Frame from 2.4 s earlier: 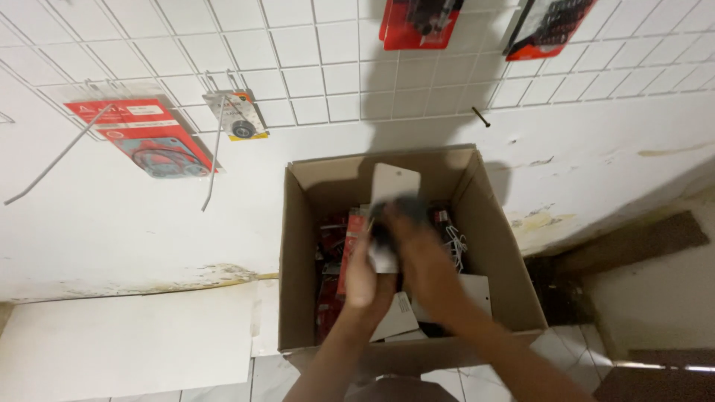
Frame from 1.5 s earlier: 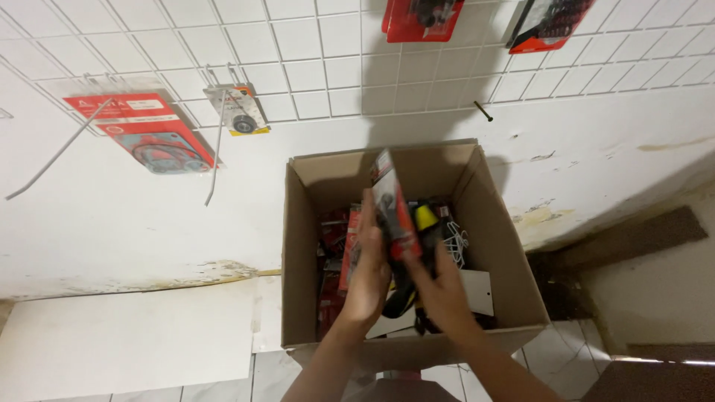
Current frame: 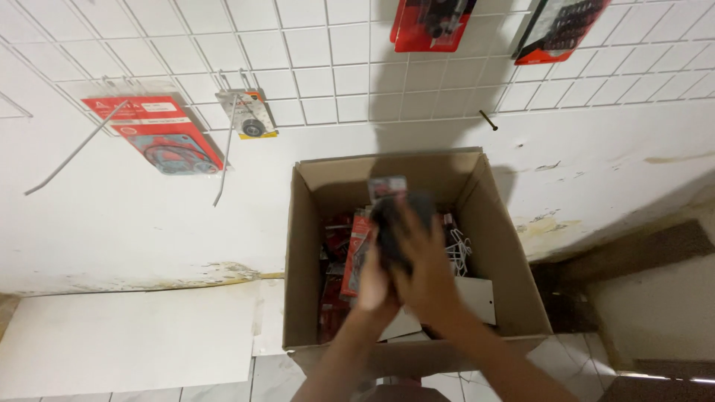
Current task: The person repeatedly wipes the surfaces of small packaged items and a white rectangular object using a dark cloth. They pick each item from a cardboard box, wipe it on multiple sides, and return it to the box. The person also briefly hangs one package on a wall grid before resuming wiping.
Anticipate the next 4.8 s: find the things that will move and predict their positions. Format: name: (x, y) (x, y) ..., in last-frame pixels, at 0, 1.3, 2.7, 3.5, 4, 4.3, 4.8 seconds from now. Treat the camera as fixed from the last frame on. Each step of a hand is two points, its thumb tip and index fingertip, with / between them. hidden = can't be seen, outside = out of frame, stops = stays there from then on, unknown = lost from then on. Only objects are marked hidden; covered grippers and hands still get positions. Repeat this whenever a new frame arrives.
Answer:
red and silver blister pack of springs with white back: (389, 223) (380, 228) (398, 239) (393, 231) (369, 218) (392, 225) (385, 231)
dark gray and yellow cloth: (402, 229) (394, 234) (410, 206) (427, 201) (401, 284) (395, 257) (394, 236)
left hand: (376, 238)/(400, 221) (365, 224)/(377, 218) (395, 225)/(408, 235) (366, 229)/(399, 222) (356, 228)/(367, 200) (373, 235)/(379, 209) (376, 250)/(406, 242)
right hand: (391, 258)/(381, 218) (388, 259)/(379, 222) (407, 205)/(399, 175) (419, 219)/(414, 186) (400, 287)/(401, 265) (385, 283)/(374, 241) (402, 249)/(387, 217)

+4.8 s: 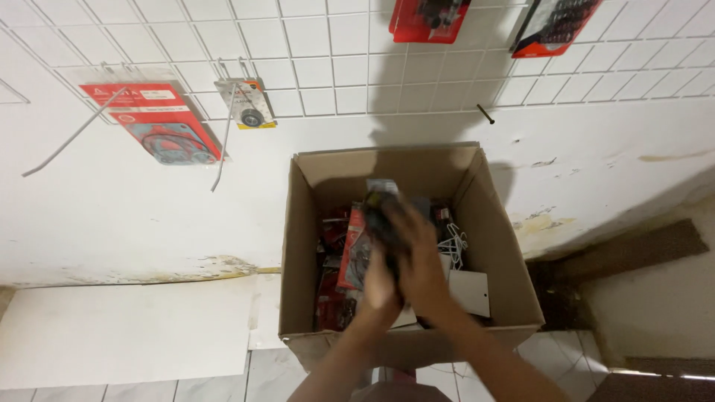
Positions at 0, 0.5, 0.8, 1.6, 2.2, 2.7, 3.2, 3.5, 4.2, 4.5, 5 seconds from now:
red and silver blister pack of springs with white back: (383, 223) (397, 233) (382, 214) (386, 210) (388, 214) (401, 214) (378, 204) (383, 217) (389, 225) (389, 224) (408, 235)
dark gray and yellow cloth: (391, 226) (402, 214) (397, 235) (385, 239) (395, 190) (444, 204) (389, 254) (386, 223) (402, 197) (393, 217) (398, 190)
left hand: (374, 241)/(403, 235) (393, 233)/(381, 210) (399, 234)/(388, 209) (408, 245)/(390, 208) (384, 192)/(380, 199) (386, 218)/(388, 199) (363, 214)/(380, 185) (369, 229)/(385, 218) (362, 223)/(380, 211) (365, 223)/(377, 213) (404, 232)/(396, 215)
right hand: (400, 239)/(385, 207) (406, 222)/(400, 182) (391, 251)/(391, 215) (387, 263)/(367, 237) (403, 203)/(403, 169) (423, 188)/(434, 191) (386, 270)/(389, 236) (377, 246)/(386, 199) (415, 221)/(392, 176) (396, 231)/(388, 193) (394, 192)/(388, 152)

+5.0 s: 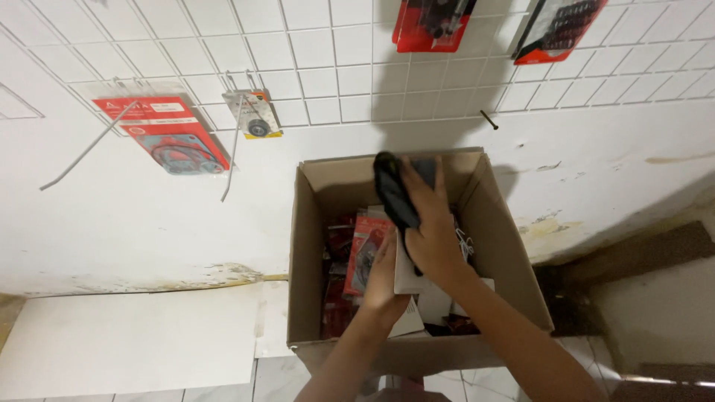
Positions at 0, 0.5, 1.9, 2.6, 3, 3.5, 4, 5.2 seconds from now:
red and silver blister pack of springs with white back: (413, 241) (400, 225) (385, 236) (403, 204) (381, 206) (358, 211) (380, 221) (376, 222)
dark gray and yellow cloth: (402, 198) (396, 218) (396, 274) (431, 254) (472, 241) (411, 241) (381, 221) (385, 229)
left hand: (409, 239)/(401, 221) (378, 228)/(398, 218) (370, 249)/(381, 232) (406, 237)/(397, 193) (395, 220)/(372, 191) (327, 208)/(375, 188) (342, 214)/(387, 201) (356, 218)/(396, 212)
right hand: (399, 200)/(391, 161) (393, 231)/(398, 184) (408, 307)/(397, 251) (426, 259)/(439, 233) (471, 240)/(476, 228) (415, 262)/(409, 227) (383, 242)/(368, 202) (366, 258)/(355, 219)

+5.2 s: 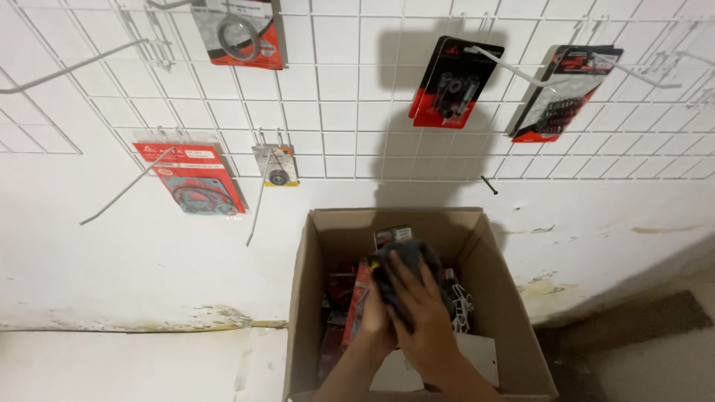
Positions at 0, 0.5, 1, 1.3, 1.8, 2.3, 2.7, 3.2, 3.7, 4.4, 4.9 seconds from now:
red and silver blister pack of springs with white back: (397, 274) (400, 279) (383, 273) (389, 267) (389, 273) (404, 277) (413, 285) (407, 285) (382, 266) (409, 279) (392, 276)
dark gray and yellow cloth: (409, 281) (431, 269) (419, 313) (413, 298) (399, 271) (417, 248) (422, 254) (418, 254) (432, 275) (420, 250) (412, 271)
left hand: (380, 268)/(415, 265) (371, 261)/(416, 256) (351, 259)/(395, 239) (370, 263)/(405, 243) (371, 268)/(401, 255) (397, 271)/(427, 264) (402, 270)/(430, 266) (390, 262)/(417, 249) (359, 248)/(396, 236) (395, 265)/(421, 264) (390, 263)/(406, 277)
right hand: (390, 308)/(382, 270) (421, 284)/(422, 257) (420, 346)/(421, 309) (401, 335)/(398, 296) (387, 293)/(404, 249) (412, 259)/(411, 235) (416, 267)/(419, 243) (404, 274)/(400, 244) (440, 294)/(435, 278) (411, 263)/(425, 226) (404, 297)/(408, 262)

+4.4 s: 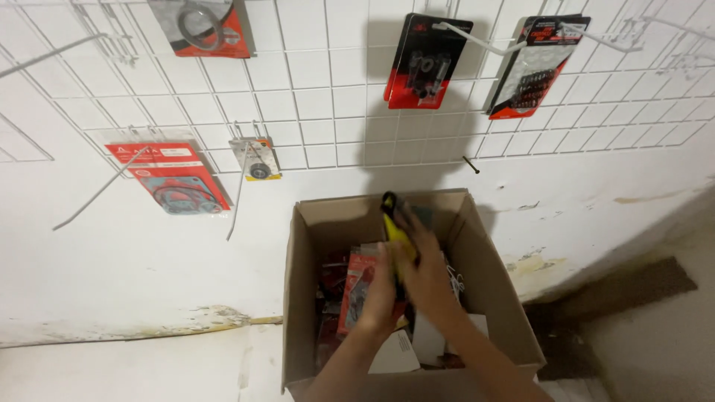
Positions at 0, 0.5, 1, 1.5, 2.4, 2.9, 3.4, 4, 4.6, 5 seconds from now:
red and silver blister pack of springs with white back: (395, 262) (377, 260) (362, 249) (367, 257) (394, 271) (383, 252) (396, 262) (387, 260) stops
dark gray and yellow cloth: (403, 232) (396, 254) (390, 279) (402, 284) (403, 243) (404, 271) (438, 252) (387, 275) (388, 248) (395, 232)
left hand: (380, 249)/(407, 247) (374, 247)/(391, 260) (331, 237)/(381, 231) (332, 244)/(382, 226) (379, 257)/(402, 251) (362, 238)/(390, 226) (374, 252)/(384, 244) (364, 265)/(372, 242) (353, 265)/(368, 247) (331, 309)/(351, 293)
right hand: (395, 246)/(407, 209) (390, 279)/(392, 245) (383, 305)/(386, 269) (394, 307)/(399, 274) (396, 264)/(396, 235) (388, 304)/(382, 279) (448, 236)/(433, 243) (376, 296)/(371, 258) (374, 273)/(364, 235) (382, 268)/(370, 228)

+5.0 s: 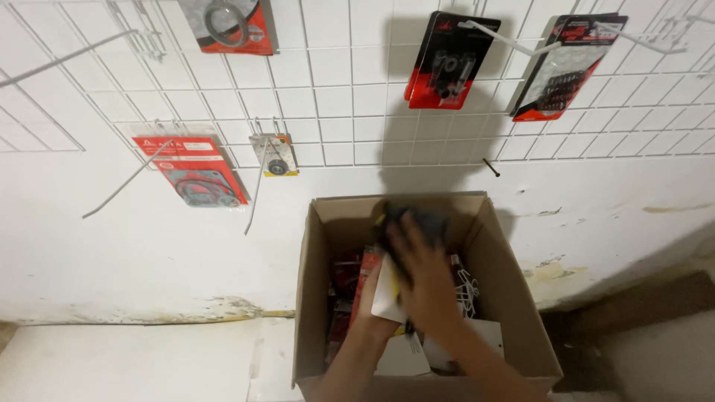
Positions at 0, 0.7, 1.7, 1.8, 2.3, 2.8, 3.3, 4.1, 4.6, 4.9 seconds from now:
red and silver blister pack of springs with white back: (397, 271) (400, 269) (391, 278) (385, 266) (390, 264) (399, 271) (411, 276) (411, 272) (399, 278) (407, 290)
dark gray and yellow cloth: (409, 240) (399, 262) (406, 263) (379, 304) (385, 295) (394, 278) (423, 249) (445, 285) (475, 268) (413, 272)
left hand: (339, 314)/(360, 298) (367, 265)/(391, 256) (383, 269)/(396, 261) (381, 275)/(396, 271) (370, 282)/(380, 270) (386, 278)/(399, 267) (408, 279)/(417, 264) (417, 286)/(377, 245) (410, 295)/(405, 263) (416, 312)/(417, 290)
right hand: (393, 277)/(383, 235) (380, 295)/(378, 254) (387, 290)/(389, 248) (371, 334)/(365, 286) (371, 325)/(369, 282) (380, 306)/(378, 261) (414, 265)/(420, 230) (435, 289)/(442, 270) (476, 274)/(485, 254) (406, 294)/(405, 255)

